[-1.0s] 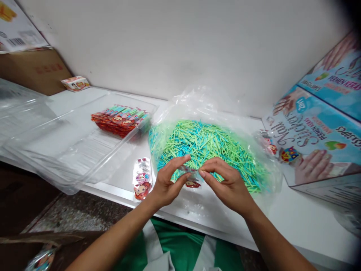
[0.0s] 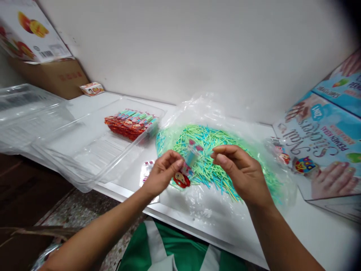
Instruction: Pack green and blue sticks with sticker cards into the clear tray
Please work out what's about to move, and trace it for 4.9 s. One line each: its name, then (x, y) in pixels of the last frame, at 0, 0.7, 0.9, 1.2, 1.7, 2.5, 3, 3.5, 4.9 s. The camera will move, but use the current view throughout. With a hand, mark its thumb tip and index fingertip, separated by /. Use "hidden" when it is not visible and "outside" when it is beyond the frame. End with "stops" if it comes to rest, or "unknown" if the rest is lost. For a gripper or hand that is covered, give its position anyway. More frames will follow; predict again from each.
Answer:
mermaid-print sticker packet: (188, 163) (128, 118) (130, 120) (131, 121) hidden hidden hidden hidden hidden
mermaid-print sticker packet: (147, 175) (147, 175) (147, 175) (147, 175) (147, 175) (148, 184) (187, 214) (190, 215) (187, 204)
left hand: (182, 160)/(180, 161) (132, 112)/(126, 106) (138, 119)/(135, 113) (143, 120)/(138, 114) (153, 169)/(152, 166) (145, 170)/(142, 172) (199, 189)/(199, 193) (200, 187)/(197, 189) (197, 179)/(195, 182)
right hand: (217, 158)/(214, 154) (224, 160)/(222, 158) (221, 160)/(219, 160) (216, 165)/(214, 163) (206, 174)/(203, 174) (206, 191)/(202, 190) (200, 202)/(200, 211) (227, 184)/(230, 182) (232, 180)/(228, 180)

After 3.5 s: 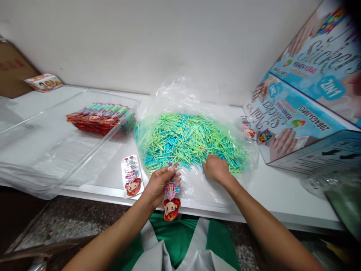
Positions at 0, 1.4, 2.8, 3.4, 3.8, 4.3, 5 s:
mermaid-print sticker packet: (171, 196) (168, 187) (175, 194) (177, 185) (178, 183) (180, 182) (190, 185)
bunch of green and blue sticks: hidden (210, 162) (194, 166) (192, 172) (193, 171) (193, 176) (193, 182)
left hand: (177, 169)/(176, 172) (174, 162)/(173, 166) (187, 175)/(183, 176) (191, 181)/(186, 177) (190, 182)/(185, 177) (191, 184)/(188, 180) (193, 189)/(195, 187)
right hand: (206, 163)/(209, 161) (207, 158)/(204, 159) (193, 173)/(188, 166) (194, 181)/(185, 170) (196, 180)/(187, 168) (196, 186)/(186, 174) (201, 191)/(184, 169)

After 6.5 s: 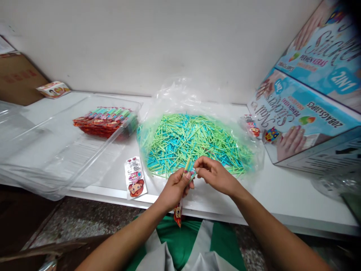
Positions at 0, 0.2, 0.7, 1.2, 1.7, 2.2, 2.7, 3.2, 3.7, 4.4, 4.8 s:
mermaid-print sticker packet: (180, 202) (181, 202) (182, 201) (183, 202) (184, 203) (185, 203) (167, 206) (170, 201) (172, 202) (178, 196) (180, 180)
bunch of green and blue sticks: (190, 169) (191, 169) (190, 168) (192, 173) (192, 174) (194, 177) (175, 176) (178, 172) (181, 172) (182, 168) (178, 169)
left hand: (192, 173)/(192, 180) (193, 173)/(192, 181) (193, 173)/(194, 181) (193, 174)/(196, 179) (195, 176)/(197, 181) (196, 177)/(198, 182) (177, 176)/(177, 183) (180, 170)/(181, 176) (184, 171)/(183, 178) (187, 171)/(185, 175) (184, 175)/(181, 159)
right hand: (196, 169)/(194, 169) (194, 167)/(191, 167) (194, 167)/(191, 165) (196, 168)/(195, 168) (194, 167)/(193, 170) (196, 169)/(192, 165) (183, 163)/(180, 163) (186, 150)/(180, 141) (188, 154)/(189, 143) (188, 163)/(184, 159) (187, 167)/(182, 168)

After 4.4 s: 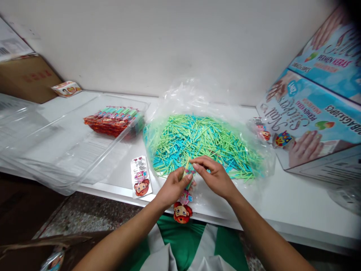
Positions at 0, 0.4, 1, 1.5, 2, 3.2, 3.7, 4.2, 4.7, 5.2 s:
mermaid-print sticker packet: (184, 198) (187, 182) (172, 165) (97, 108) (106, 117) hidden hidden hidden hidden hidden
mermaid-print sticker packet: (140, 177) (140, 177) (140, 177) (140, 177) (140, 177) hidden (136, 174) (134, 177) (175, 198) (167, 200)
bunch of green and blue sticks: (189, 170) (185, 171) (171, 160) (98, 100) hidden hidden hidden hidden hidden hidden
left hand: (194, 174)/(192, 177) (192, 177)/(188, 161) (170, 165)/(173, 164) (99, 104)/(94, 101) (111, 110)/(105, 105) unknown
right hand: (195, 166)/(192, 161) (195, 170)/(190, 170) (187, 153)/(182, 151) (198, 151)/(196, 151) (202, 151)/(200, 151) (192, 179)/(188, 182) (184, 182)/(180, 185) (179, 185)/(177, 178) (181, 193)/(183, 201) (172, 174)/(171, 170)

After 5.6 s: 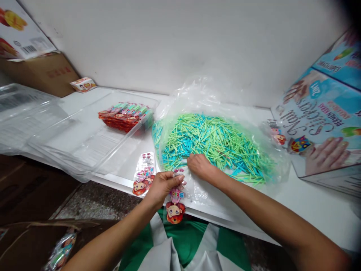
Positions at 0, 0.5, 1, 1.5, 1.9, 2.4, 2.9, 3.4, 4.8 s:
mermaid-print sticker packet: (175, 196) (173, 191) (175, 193) (180, 188) (177, 187) (174, 187) (179, 187) (182, 187) (185, 172)
bunch of green and blue sticks: hidden hidden hidden (215, 168) (217, 165) (219, 162) (222, 158) (225, 161) (222, 170)
left hand: (185, 177)/(183, 180) (179, 170)/(180, 172) (182, 171)/(183, 173) (187, 167)/(187, 169) (184, 166)/(184, 168) (181, 166)/(182, 168) (185, 165)/(186, 167) (188, 166)/(189, 167) (196, 163)/(197, 164)
right hand: (191, 164)/(189, 165) (217, 153)/(217, 153) (203, 159)/(203, 156) (211, 158)/(210, 167) (208, 165)/(212, 162) (210, 161)/(214, 162) (219, 158)/(216, 162) (223, 160)/(218, 160) (218, 170)/(213, 174)

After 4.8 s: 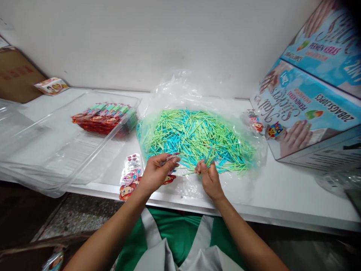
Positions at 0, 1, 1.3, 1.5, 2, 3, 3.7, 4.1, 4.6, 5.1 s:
mermaid-print sticker packet: (169, 170) (176, 179) (179, 172) (178, 174) (187, 174) (183, 197) (183, 200) (184, 201) (186, 200) (183, 201)
bunch of green and blue sticks: (208, 163) (199, 161) (190, 167) (190, 168) (188, 171) (190, 164) (189, 164) (191, 166) (191, 170) (190, 171)
left hand: (180, 159)/(182, 161) (190, 170)/(185, 171) (188, 171)/(185, 175) (186, 173)/(186, 173) (185, 175)/(185, 177) (198, 173)/(198, 180) (196, 172)/(197, 175) (196, 172)/(198, 176) (196, 170)/(198, 174) (194, 173)/(198, 177)
right hand: (203, 163)/(199, 168) (198, 168)/(193, 161) (195, 177)/(186, 158) (196, 178)/(186, 159) (205, 177)/(182, 157) (187, 153)/(182, 156) (194, 165)/(195, 168) (198, 166)/(194, 160) (198, 164)/(193, 161) (192, 164)/(191, 165)

